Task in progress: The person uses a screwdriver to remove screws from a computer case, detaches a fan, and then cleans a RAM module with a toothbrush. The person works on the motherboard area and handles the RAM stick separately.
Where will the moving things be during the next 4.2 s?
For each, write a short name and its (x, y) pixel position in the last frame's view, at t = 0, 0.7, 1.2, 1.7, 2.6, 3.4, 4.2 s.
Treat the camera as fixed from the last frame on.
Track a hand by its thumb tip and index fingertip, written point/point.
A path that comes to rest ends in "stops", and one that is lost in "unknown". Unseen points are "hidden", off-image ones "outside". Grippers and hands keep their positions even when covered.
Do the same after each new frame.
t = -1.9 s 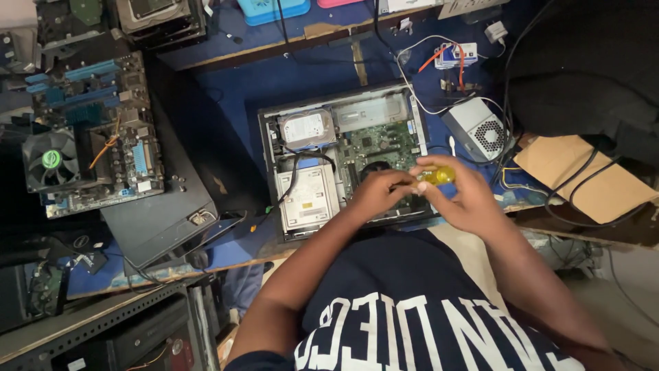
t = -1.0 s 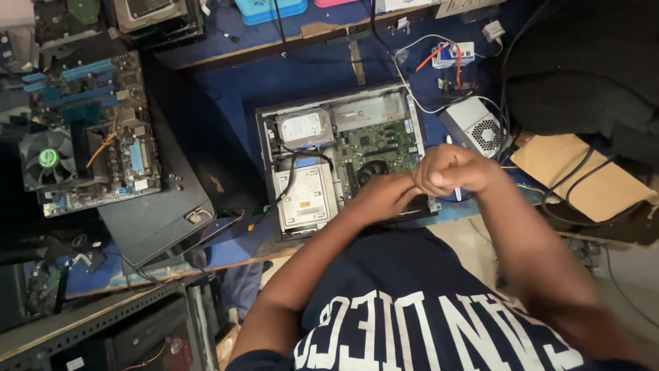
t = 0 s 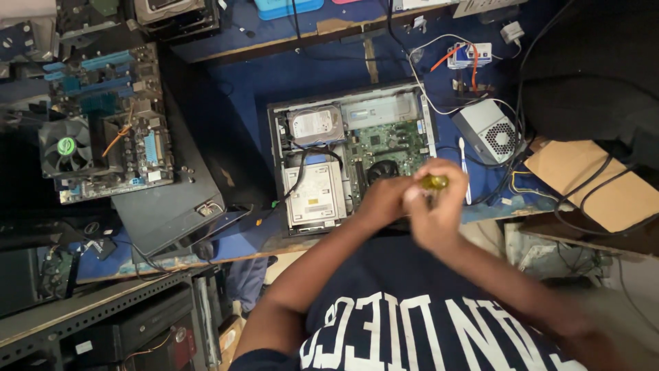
right hand: (419, 184)/(434, 177) (415, 200)/(439, 186) (428, 163)/(426, 190) (435, 201)/(459, 208) (411, 200)/(436, 188) (415, 184)/(423, 197) (425, 201)/(406, 183)

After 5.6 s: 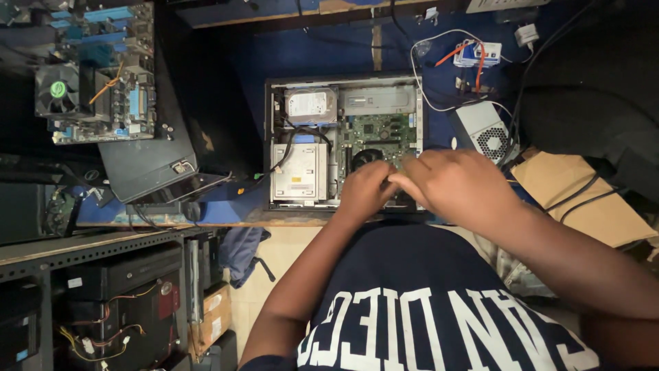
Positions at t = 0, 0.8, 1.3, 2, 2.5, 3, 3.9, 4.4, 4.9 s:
yellow-handled screwdriver: (399, 170) (389, 175) (368, 176) (357, 165) (352, 163) (353, 164) (356, 170) (346, 158) hidden
left hand: (398, 185)/(391, 173) (390, 183)/(386, 173) (376, 185)/(375, 173) (363, 175)/(360, 164) (360, 174)/(357, 163) (357, 175)/(356, 167) (358, 183)/(358, 172) (359, 177)/(359, 165) (364, 177)/(369, 167)
right hand: (406, 189)/(416, 167) (392, 195)/(389, 165) (368, 189)/(358, 161) (359, 179)/(347, 152) (353, 177)/(340, 151) (336, 175)/(331, 160) (319, 177)/(341, 165) (335, 145)/(338, 153) (347, 139)/(358, 167)

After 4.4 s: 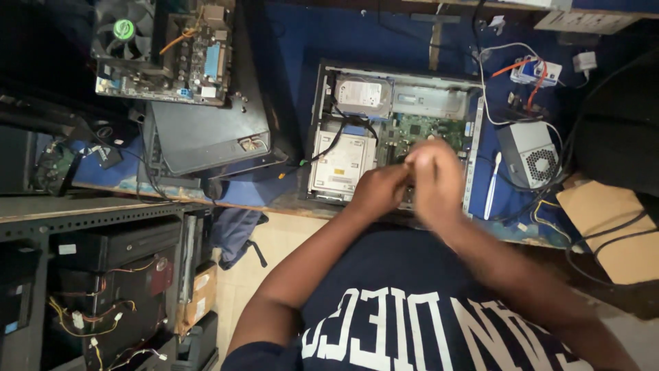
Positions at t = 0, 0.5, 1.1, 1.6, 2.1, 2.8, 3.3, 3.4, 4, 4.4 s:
yellow-handled screwdriver: (411, 166) hidden hidden hidden hidden (416, 175) (418, 166) (419, 165) (435, 161) (435, 166)
right hand: (421, 154)/(416, 162) (434, 149)/(433, 179) (419, 155)/(424, 181) (426, 162)/(442, 188) (430, 178)/(452, 189) (429, 139)/(438, 171) (425, 170)/(440, 188) (427, 143)/(423, 152) (424, 152)/(424, 159) (434, 156)/(446, 191)

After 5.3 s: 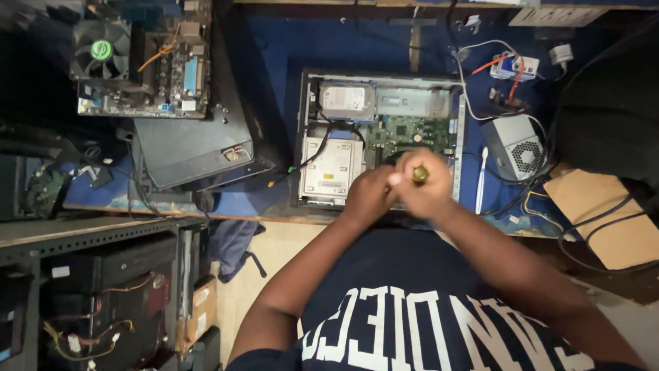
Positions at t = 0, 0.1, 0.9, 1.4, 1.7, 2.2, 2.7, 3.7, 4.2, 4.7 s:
yellow-handled screwdriver: (418, 175) (417, 173) (410, 161) (419, 143) (418, 129) (425, 124) (428, 123) (434, 124) (432, 132) (426, 132)
left hand: (400, 185)/(396, 178) (403, 190)/(405, 179) (406, 181)/(399, 168) (401, 160)/(409, 146) (406, 151)/(411, 133) (409, 147)/(415, 131) (412, 148)/(409, 140) (417, 150)/(419, 142) (418, 150)/(419, 135) (414, 159)/(416, 138)
right hand: (394, 173)/(410, 176) (414, 184)/(434, 193) (404, 167)/(410, 147) (410, 152)/(409, 121) (413, 131)/(412, 103) (420, 126)/(419, 98) (418, 118)/(416, 112) (417, 117)/(421, 134) (402, 120)/(418, 124) (399, 135)/(430, 117)

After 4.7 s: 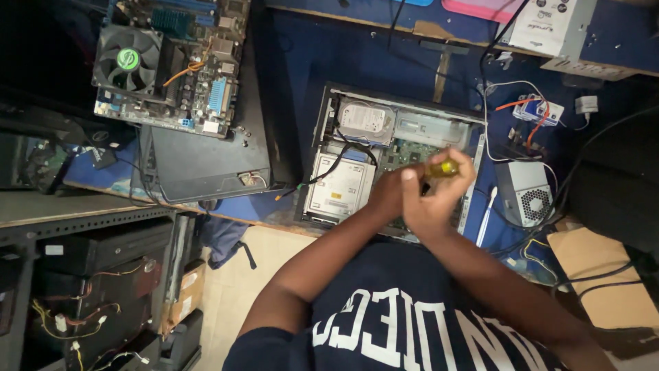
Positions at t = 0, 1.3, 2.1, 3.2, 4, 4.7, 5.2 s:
left hand: (424, 189)/(428, 169) (416, 184)/(420, 172) (422, 176)/(428, 165) (416, 183)/(422, 171) (427, 177)/(429, 165) (423, 181)/(429, 171) (423, 196)/(434, 185)
right hand: (415, 172)/(450, 162) (412, 160)/(418, 173) (447, 135)/(439, 160) (421, 151)/(434, 175) (436, 160)/(464, 163) (449, 173)/(430, 149) (438, 191)/(464, 202)

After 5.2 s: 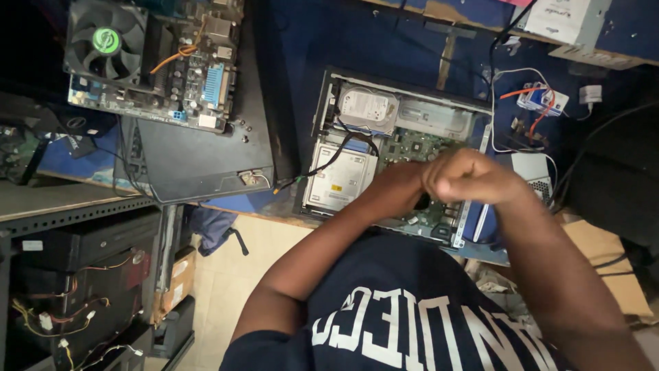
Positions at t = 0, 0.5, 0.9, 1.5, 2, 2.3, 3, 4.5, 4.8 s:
yellow-handled screwdriver: (442, 170) (442, 179) (442, 187) (412, 219) (405, 204) (401, 195) hidden (485, 165) (484, 165)
left hand: (421, 185)/(433, 174) (426, 184)/(435, 174) (416, 187)/(425, 178) (398, 205)/(403, 189) (387, 217)/(397, 203) (387, 208)/(398, 188) (394, 184)/(401, 166) (455, 182)/(455, 171) (453, 183)/(451, 172)
right hand: (443, 185)/(468, 195) (440, 187)/(462, 192) (425, 183)/(440, 170) (394, 206)/(417, 195) (380, 221)/(378, 227) (391, 185)/(417, 166) (433, 183)/(431, 153) (480, 178)/(509, 148) (481, 176)/(505, 148)

